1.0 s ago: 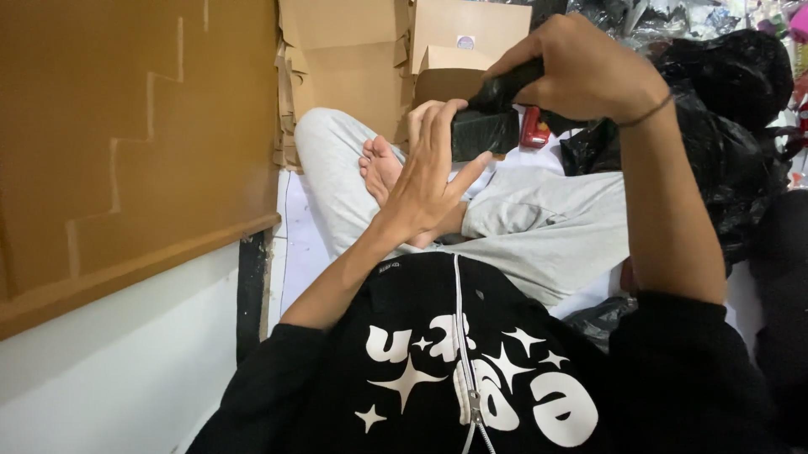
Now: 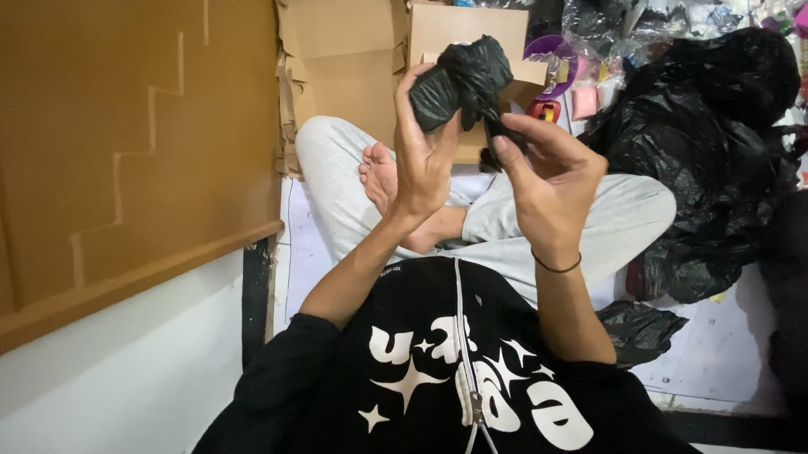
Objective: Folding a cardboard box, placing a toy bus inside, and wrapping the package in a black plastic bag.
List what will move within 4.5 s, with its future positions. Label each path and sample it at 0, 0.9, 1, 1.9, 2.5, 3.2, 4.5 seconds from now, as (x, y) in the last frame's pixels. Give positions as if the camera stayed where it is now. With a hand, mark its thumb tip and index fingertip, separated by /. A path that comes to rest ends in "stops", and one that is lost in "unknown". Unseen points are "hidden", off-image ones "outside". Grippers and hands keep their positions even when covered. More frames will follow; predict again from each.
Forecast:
black plastic-wrapped toy bundle: (460, 86) (471, 94) (473, 98) (472, 155) (464, 137) (458, 137) (459, 123)
left hand: (462, 115)/(432, 67) (459, 119)/(455, 90) (460, 121)/(457, 92) (473, 174)/(462, 135) (465, 140)/(448, 124) (426, 128)/(416, 125) (549, 148)/(536, 151)
right hand: (495, 145)/(507, 118) (490, 140)/(487, 128) (489, 133)/(489, 123) (496, 159)/(490, 148) (483, 128)/(494, 129) (476, 125)/(493, 123) (577, 82)/(574, 78)

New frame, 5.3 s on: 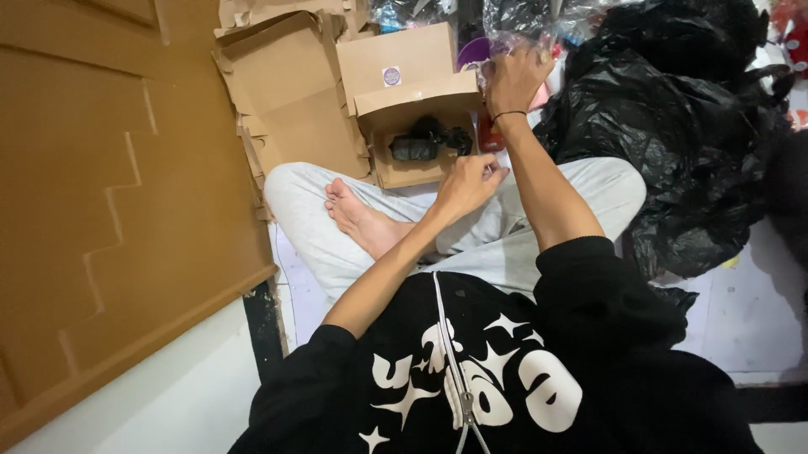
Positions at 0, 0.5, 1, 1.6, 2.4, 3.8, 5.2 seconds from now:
small sticker with round purple logo: hidden (496, 75) (472, 143) (415, 168) (409, 159) stops
left hand: (502, 172)/(493, 178) (496, 159)/(489, 166) (467, 159)/(465, 154) (411, 178)/(414, 175) (405, 166)/(401, 172) (407, 160)/(402, 163) (409, 164)/(403, 159)
right hand: (493, 60)/(499, 61) (506, 83)/(503, 70) (474, 148)/(478, 139) (419, 167)/(416, 160) (416, 157)/(417, 151) (429, 152)/(439, 146) (448, 140)/(450, 137)

